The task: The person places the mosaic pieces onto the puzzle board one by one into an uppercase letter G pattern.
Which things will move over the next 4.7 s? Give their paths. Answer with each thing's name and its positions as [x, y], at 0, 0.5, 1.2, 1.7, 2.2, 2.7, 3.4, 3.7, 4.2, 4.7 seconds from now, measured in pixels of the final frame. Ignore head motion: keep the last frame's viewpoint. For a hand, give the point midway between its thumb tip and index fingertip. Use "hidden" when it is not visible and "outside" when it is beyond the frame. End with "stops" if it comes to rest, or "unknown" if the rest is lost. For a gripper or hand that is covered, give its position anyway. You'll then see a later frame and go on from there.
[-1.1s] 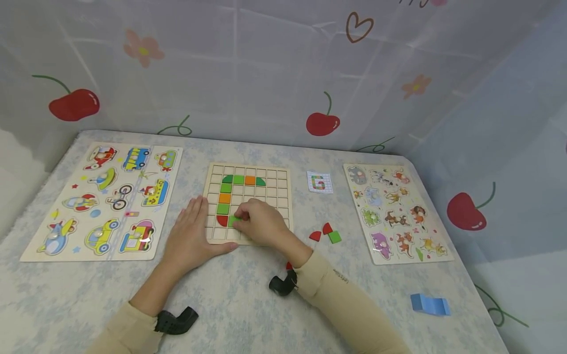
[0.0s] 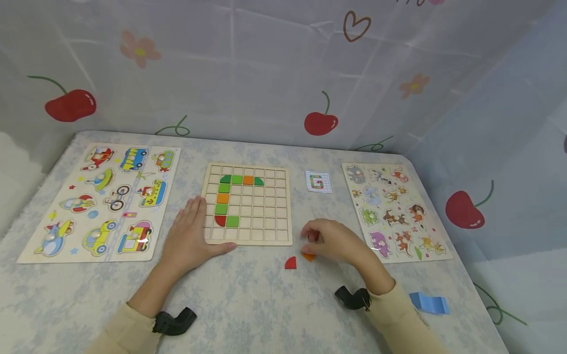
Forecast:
orange square tile: [308, 255] [308, 252] [275, 225] [248, 219] stops
red quarter-circle tile: [326, 227] [326, 227] [326, 227] [326, 227] [326, 227] [326, 227] [325, 226] [318, 224] [317, 224] [311, 219]
right hand: [305, 245] [311, 255] [275, 226] [248, 220] [246, 224] [275, 224] [326, 230] [319, 225] [318, 226] [311, 221]

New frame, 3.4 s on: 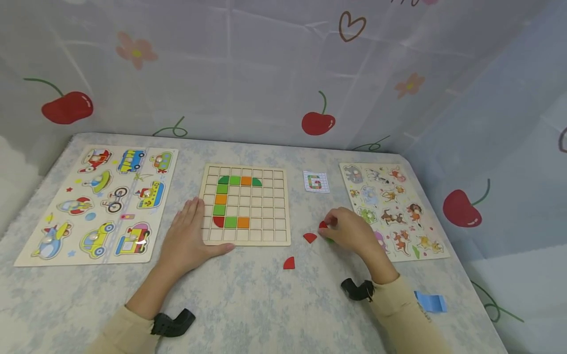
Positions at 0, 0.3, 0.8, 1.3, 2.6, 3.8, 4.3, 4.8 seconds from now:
red quarter-circle tile: [323, 226] [316, 224] [315, 224] [309, 219] [255, 222] stops
light green square tile: [331, 236] [331, 236] [331, 236] [331, 236] [331, 236] [330, 237] [328, 235] [307, 219]
right hand: [324, 230] [317, 225] [316, 226] [309, 221] [255, 226] [334, 238] [333, 238] [311, 219]

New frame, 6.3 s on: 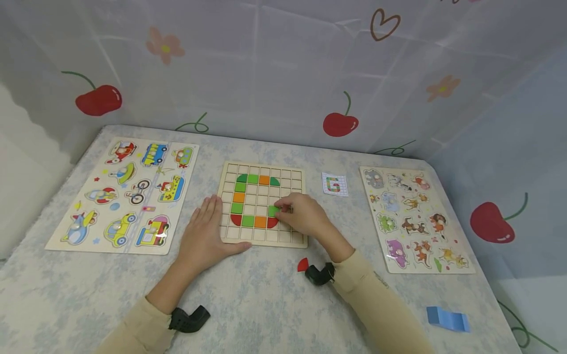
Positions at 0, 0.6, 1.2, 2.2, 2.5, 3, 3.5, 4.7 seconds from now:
red quarter-circle tile: [325, 242] [325, 242] hidden [327, 241] [329, 239] [297, 210] [277, 199] [273, 201]
right hand: [277, 212] [287, 210] [279, 212] [327, 245] [328, 242] [296, 212] [275, 202] [282, 218]

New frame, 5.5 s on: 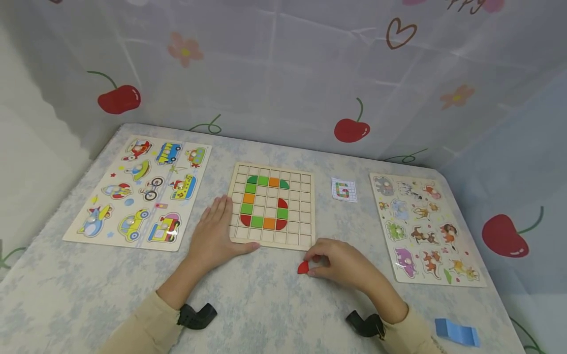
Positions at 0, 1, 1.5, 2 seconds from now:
red quarter-circle tile: [303, 267] [297, 261] [282, 208] [272, 202]
right hand: [309, 270] [302, 264] [285, 209] [275, 201]

